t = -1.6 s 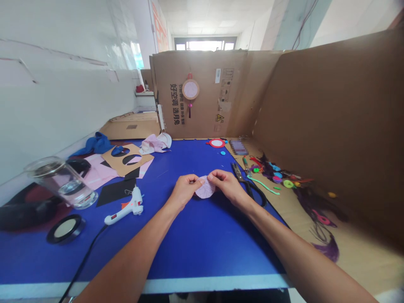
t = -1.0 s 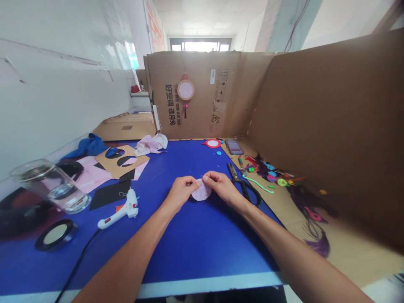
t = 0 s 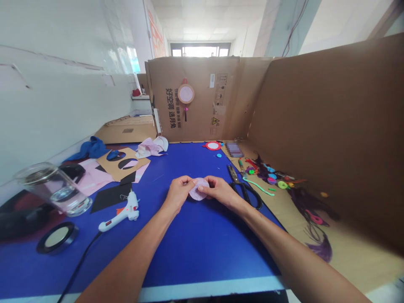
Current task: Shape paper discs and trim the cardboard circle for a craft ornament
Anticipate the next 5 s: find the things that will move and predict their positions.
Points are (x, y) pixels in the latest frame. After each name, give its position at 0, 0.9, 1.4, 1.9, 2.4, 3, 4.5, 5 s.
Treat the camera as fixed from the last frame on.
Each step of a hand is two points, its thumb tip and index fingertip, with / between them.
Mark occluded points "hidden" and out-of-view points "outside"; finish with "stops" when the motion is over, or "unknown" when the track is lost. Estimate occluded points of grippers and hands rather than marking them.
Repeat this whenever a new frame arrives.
right hand: (197, 190)/(203, 188) (199, 187)/(204, 187) (199, 187)/(204, 189) (199, 187)/(205, 188) (201, 184)/(204, 184) stops

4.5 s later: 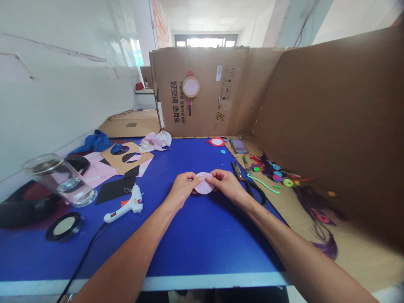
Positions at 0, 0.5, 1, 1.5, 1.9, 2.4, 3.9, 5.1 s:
pink patterned paper disc: (203, 183) (203, 181) (205, 179) (204, 175) (204, 173) (202, 178) (205, 183) (204, 179)

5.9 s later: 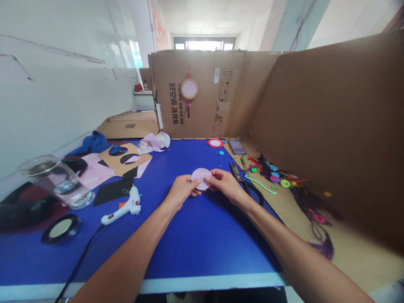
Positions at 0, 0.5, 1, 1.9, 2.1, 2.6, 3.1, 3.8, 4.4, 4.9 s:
pink patterned paper disc: (201, 178) (202, 176) (201, 177) (202, 178) (203, 180) (203, 181) (206, 185) (206, 190) (201, 183) (205, 174)
left hand: (202, 179)/(202, 182) (207, 185)/(206, 187) (207, 186)/(207, 189) (205, 180)/(201, 182) (205, 181)/(202, 184) (203, 178)/(200, 184) (206, 180)/(200, 187) (207, 181)/(202, 187) (201, 176)/(198, 182) (196, 171)/(196, 181)

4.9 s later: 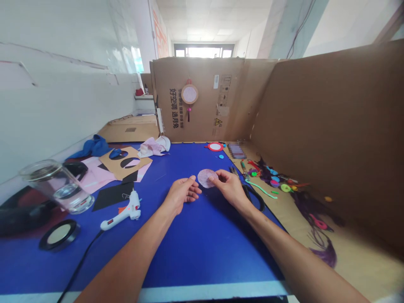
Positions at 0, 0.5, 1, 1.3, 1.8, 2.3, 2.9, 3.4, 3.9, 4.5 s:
pink patterned paper disc: (206, 178) (200, 190) hidden hidden hidden hidden hidden hidden hidden hidden
brown cardboard circle: hidden (200, 185) (202, 179) (203, 185) (202, 185) (202, 186) (205, 189) (204, 186) (204, 185) (209, 177)
left hand: (196, 175)/(197, 186) (197, 180)/(201, 183) (200, 179)/(197, 180) (202, 185)/(200, 186) (201, 183)/(197, 186) (199, 183)/(195, 186) (198, 186)/(197, 190) (201, 186)/(199, 190) (201, 185)/(197, 189) (198, 178)/(195, 185)
right hand: (209, 176)/(211, 180) (208, 186)/(201, 186) (216, 168)/(206, 173) (209, 179)/(208, 169) (206, 184)/(205, 177) (207, 183)/(207, 178) (207, 181)/(208, 175) (208, 180)/(209, 173) (207, 182)/(208, 175) (213, 174)/(213, 167)

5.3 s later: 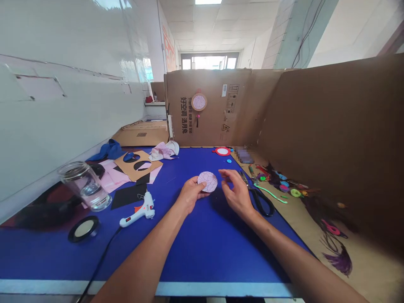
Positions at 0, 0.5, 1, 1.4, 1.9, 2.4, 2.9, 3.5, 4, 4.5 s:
pink patterned paper disc: (208, 182) (211, 185) (212, 186) (214, 184) (214, 184) (210, 186) (213, 184) (213, 188) (213, 184) (215, 190)
left hand: (210, 183)/(209, 181) (212, 183)/(209, 185) (212, 183)/(209, 188) (214, 185)/(211, 189) (214, 183)/(212, 187) (209, 179)/(205, 184) (215, 185)/(210, 185) stops
right hand: (223, 183)/(218, 173) (214, 185)/(217, 187) (215, 185)/(219, 189) (216, 183)/(219, 187) (216, 183)/(218, 187) (213, 187)/(216, 189) (215, 185)/(219, 189) (213, 188)/(216, 191) (214, 185)/(213, 188) (216, 184)/(220, 188)

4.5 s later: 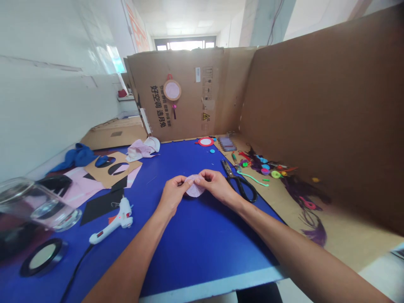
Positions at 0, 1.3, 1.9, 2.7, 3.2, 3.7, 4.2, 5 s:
pink patterned paper disc: (194, 186) (196, 181) (197, 181) (203, 179) (203, 191) (204, 186) (203, 188) (201, 189)
brown cardboard circle: hidden hidden hidden (179, 172) (192, 181) (181, 178) (184, 182) (193, 178)
left hand: (194, 180)/(192, 184) (196, 184)/(197, 185) (195, 184)/(196, 184) (179, 175)/(177, 176) (191, 178)/(189, 181) (178, 176)/(175, 171) (181, 179)/(182, 177) (194, 182)/(196, 182)
right hand: (193, 180)/(200, 182) (198, 175)/(201, 175) (201, 172)/(204, 174) (204, 171)/(206, 171) (195, 181)/(200, 183) (206, 190)/(198, 183) (204, 190)/(200, 192) (198, 181)/(199, 178)

